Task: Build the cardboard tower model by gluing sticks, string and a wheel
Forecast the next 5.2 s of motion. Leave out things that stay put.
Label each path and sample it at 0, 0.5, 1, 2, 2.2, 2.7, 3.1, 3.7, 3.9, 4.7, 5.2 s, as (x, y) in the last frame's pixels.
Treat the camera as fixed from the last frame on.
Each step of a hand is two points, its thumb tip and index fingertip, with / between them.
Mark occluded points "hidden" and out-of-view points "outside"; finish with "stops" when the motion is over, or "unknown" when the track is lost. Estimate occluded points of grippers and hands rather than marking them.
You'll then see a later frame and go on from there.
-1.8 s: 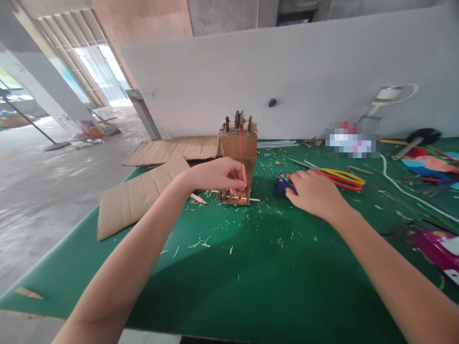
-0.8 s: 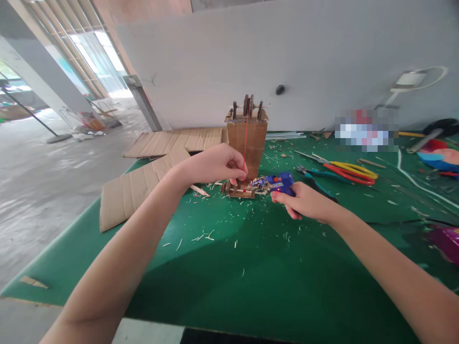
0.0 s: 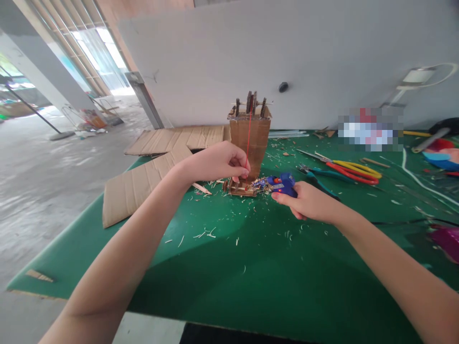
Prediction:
red string: (249, 140) (248, 139) (248, 140) (258, 150) stops
left hand: (246, 175)/(248, 178) (245, 174)/(246, 177) (244, 174)/(245, 178) (216, 183)/(221, 182) (214, 183)/(221, 182) (215, 182)/(221, 184) (215, 181)/(218, 186) (214, 184)/(217, 190) (215, 186)/(217, 191) stops

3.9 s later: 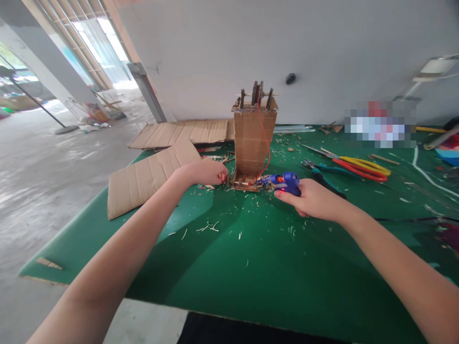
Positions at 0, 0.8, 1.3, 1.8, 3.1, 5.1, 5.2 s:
blue hot glue gun: (286, 182) (285, 183) (286, 183) (287, 183) (284, 183) (300, 181) (304, 182)
right hand: (274, 195)/(293, 208) (272, 197)/(292, 207) (274, 196)/(294, 207) (273, 197)/(294, 206) (272, 196)/(296, 204) (300, 184)/(299, 169) (281, 187)/(279, 173)

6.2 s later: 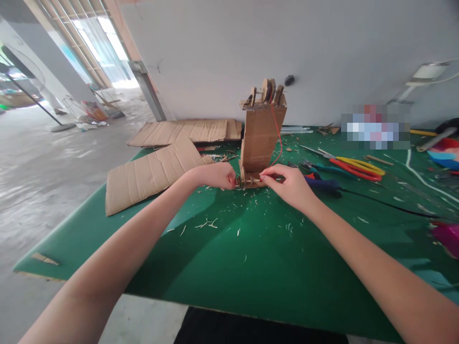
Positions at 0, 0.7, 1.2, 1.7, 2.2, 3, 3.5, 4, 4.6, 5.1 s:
red string: (280, 141) (279, 137) (278, 138) (277, 138) (277, 138) (275, 138) (276, 139) (274, 138) (271, 137) (269, 137)
left hand: (230, 188)/(231, 190) (232, 186)/(231, 188) (232, 185)/(231, 186) (232, 182)/(226, 187) (231, 179)/(228, 183) (236, 179)/(228, 184) (238, 179)/(229, 187) (236, 182)/(230, 186) stops
right hand: (262, 177)/(260, 179) (261, 168)/(259, 172) (262, 168)/(259, 170) (262, 168)/(259, 171) stops

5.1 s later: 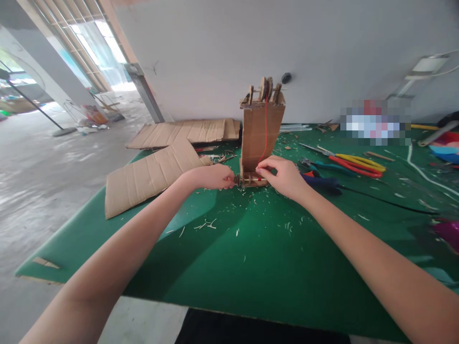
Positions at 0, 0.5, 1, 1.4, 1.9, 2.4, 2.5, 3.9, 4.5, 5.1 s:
left hand: (233, 184)/(230, 190) (230, 182)/(229, 190) (230, 182)/(228, 189) (232, 185)/(227, 190) (231, 181)/(226, 185) (229, 175)/(227, 178) (229, 176)/(226, 178) (231, 181)/(227, 185) stops
right hand: (258, 170)/(257, 174) (261, 177)/(264, 180) (263, 173)/(264, 177) (257, 169)/(257, 173) (256, 169)/(255, 173) (257, 170)/(256, 173) (257, 169)/(256, 173) (257, 170)/(256, 174) (260, 171)/(259, 175) (264, 175)/(263, 177)

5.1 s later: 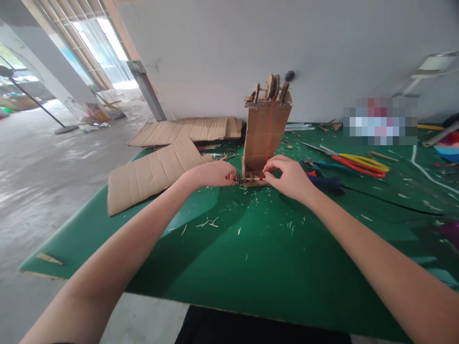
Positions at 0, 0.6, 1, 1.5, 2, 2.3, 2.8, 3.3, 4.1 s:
cardboard tower model: (265, 134) (263, 134) (263, 135) (263, 135) (257, 138) (264, 140) (270, 134) (265, 138) (265, 141)
left hand: (234, 183)/(229, 184) (234, 182)/(233, 185) (233, 179)/(228, 185) (229, 177)/(229, 184) (223, 171)/(224, 177) (231, 141)/(233, 123) (261, 130)/(266, 106) (250, 129)/(267, 108) (282, 109)/(261, 75)
right hand: (267, 174)/(266, 176) (264, 171)/(262, 174) (263, 171)/(260, 175) (270, 175)/(262, 170) (268, 185)/(264, 177) (247, 204)/(239, 190) (271, 184)/(264, 186) (272, 181)/(271, 169) (266, 181)/(269, 174)

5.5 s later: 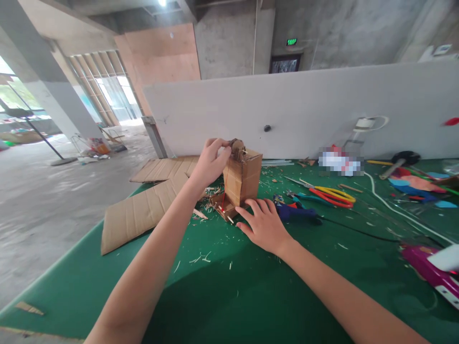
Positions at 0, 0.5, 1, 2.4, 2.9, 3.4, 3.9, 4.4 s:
cardboard tower model: (242, 181) (240, 182) (240, 184) (240, 179) (231, 177) (261, 146) (260, 147) (240, 180)
left hand: (228, 148)/(232, 151) (236, 156)/(241, 147) (234, 157)/(238, 141) (234, 161)/(221, 136) (222, 158)/(209, 140) (259, 174)/(263, 137) (257, 171)/(258, 138) (238, 171)/(228, 142)
right hand: (239, 223)/(237, 210) (248, 214)/(247, 204) (250, 215)/(247, 205) (270, 206)/(267, 209) (266, 211)/(262, 201) (271, 207)/(265, 201) (272, 205)/(266, 201) (277, 183)/(274, 183)

